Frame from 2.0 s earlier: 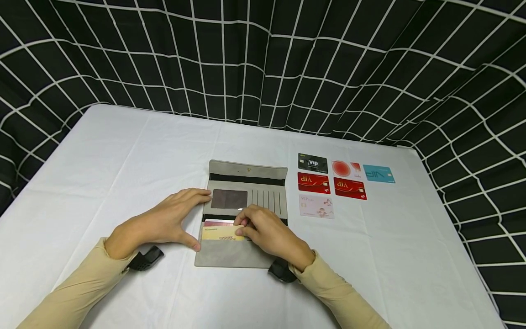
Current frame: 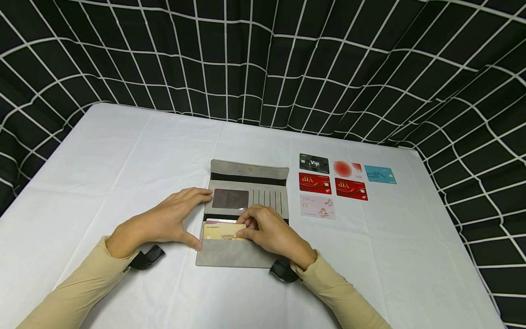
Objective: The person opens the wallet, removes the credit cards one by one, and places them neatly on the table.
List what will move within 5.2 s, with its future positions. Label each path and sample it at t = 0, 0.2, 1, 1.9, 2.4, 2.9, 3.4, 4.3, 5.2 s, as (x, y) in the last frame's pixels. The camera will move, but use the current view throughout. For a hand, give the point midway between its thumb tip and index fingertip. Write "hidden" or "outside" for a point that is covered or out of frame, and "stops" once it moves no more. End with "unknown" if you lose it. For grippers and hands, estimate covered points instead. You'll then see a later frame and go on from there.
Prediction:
yellow card: (225, 232) (225, 232) (227, 225) (230, 222) (256, 212) (278, 209) (298, 205) (329, 204) (351, 205)
right hand: (243, 231) (243, 231) (245, 221) (242, 216) (268, 207) (291, 203) (313, 199) (343, 199) (365, 198)

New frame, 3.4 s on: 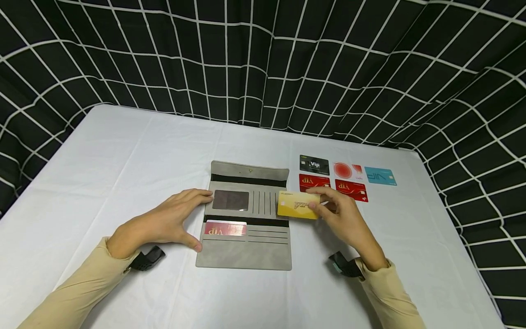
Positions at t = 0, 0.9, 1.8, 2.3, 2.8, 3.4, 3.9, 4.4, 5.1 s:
yellow card: (298, 206) (329, 205) (351, 206) (357, 209) stops
right hand: (313, 200) (343, 200) (365, 199) (371, 202) (369, 206) (371, 207) (368, 205) (363, 204) (348, 205)

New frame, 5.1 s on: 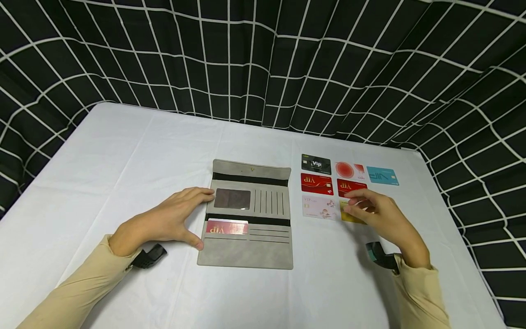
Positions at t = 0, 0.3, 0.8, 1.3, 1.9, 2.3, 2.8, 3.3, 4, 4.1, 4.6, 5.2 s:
right hand: (350, 204) (340, 206) (320, 212) (295, 215) (269, 220) (258, 223) (246, 227) (244, 229) (246, 229) (246, 229) (245, 226) (244, 224)

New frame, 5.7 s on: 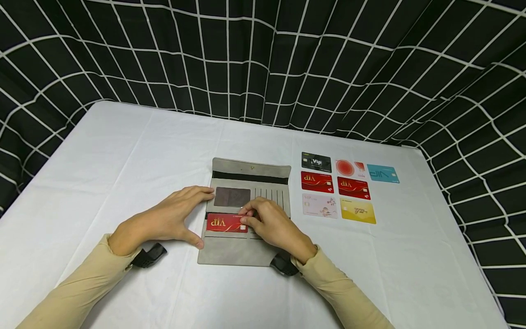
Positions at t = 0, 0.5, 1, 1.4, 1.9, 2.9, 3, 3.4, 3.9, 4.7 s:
red VIP card: (227, 223) (227, 222) (227, 222) (227, 222) (236, 205) (272, 189) (275, 189) (295, 183) (323, 179) (366, 172)
right hand: (245, 219) (245, 217) (241, 219) (240, 217) (248, 207) (286, 185) (289, 185) (309, 178) (337, 170) (382, 164)

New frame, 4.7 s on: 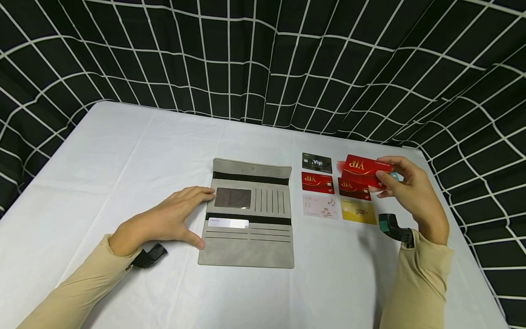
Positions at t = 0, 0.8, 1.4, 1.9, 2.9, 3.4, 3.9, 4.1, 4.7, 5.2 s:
red VIP card: (367, 173) (385, 180) (393, 189) (394, 193) (391, 196) stops
right hand: (383, 165) (405, 171) (409, 179) (409, 184) (410, 194) (413, 188) (394, 177) (389, 173) (374, 166) (344, 168)

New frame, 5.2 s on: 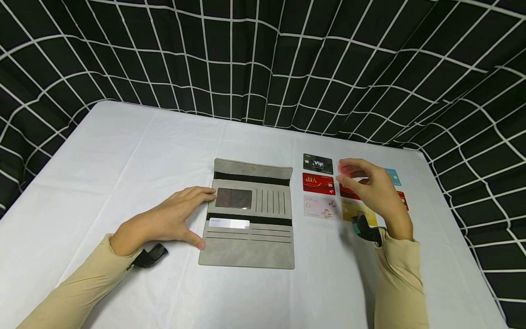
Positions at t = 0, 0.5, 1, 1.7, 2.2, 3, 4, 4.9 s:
pale lavender VIP card: (229, 223) (229, 223) (229, 223) (229, 223) (229, 223) (228, 223) (231, 216) (235, 212)
right hand: (345, 169) (312, 178) (278, 197) (250, 221) (247, 226) (246, 222) (249, 210) (248, 209)

